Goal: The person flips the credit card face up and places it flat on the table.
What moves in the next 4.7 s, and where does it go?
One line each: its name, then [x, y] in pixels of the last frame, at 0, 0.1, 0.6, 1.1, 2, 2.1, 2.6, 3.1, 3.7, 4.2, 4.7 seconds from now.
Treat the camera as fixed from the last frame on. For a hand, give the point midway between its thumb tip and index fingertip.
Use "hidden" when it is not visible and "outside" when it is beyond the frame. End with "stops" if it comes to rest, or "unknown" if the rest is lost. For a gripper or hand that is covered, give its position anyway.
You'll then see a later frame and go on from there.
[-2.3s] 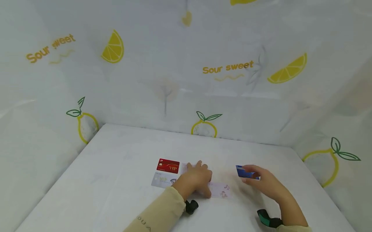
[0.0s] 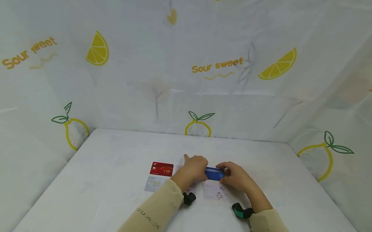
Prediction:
left hand: [210, 174] [210, 174] [210, 174] [210, 174] [210, 173] [210, 173] [210, 174] [209, 174] [214, 173] [217, 175] [220, 174]

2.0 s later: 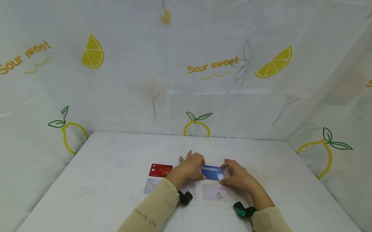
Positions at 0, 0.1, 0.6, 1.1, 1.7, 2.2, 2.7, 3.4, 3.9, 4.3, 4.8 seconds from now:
blue VIP card: [212, 173] [212, 173] [213, 173] [212, 172] [216, 172] [217, 172] [218, 169] [218, 169] [219, 167] [217, 166] [213, 165]
left hand: [209, 174] [209, 174] [209, 174] [208, 174] [213, 173] [216, 175] [219, 174] [224, 178] [224, 179] [217, 176] [211, 173]

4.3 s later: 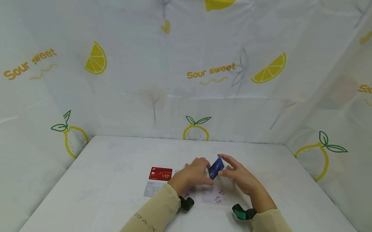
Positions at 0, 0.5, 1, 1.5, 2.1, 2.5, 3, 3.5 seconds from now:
blue VIP card: [216, 168] [212, 168] [212, 172] [213, 177] stops
left hand: [216, 179] [210, 175] [208, 178] stops
right hand: [223, 164] [223, 164] [224, 172] [225, 179] stops

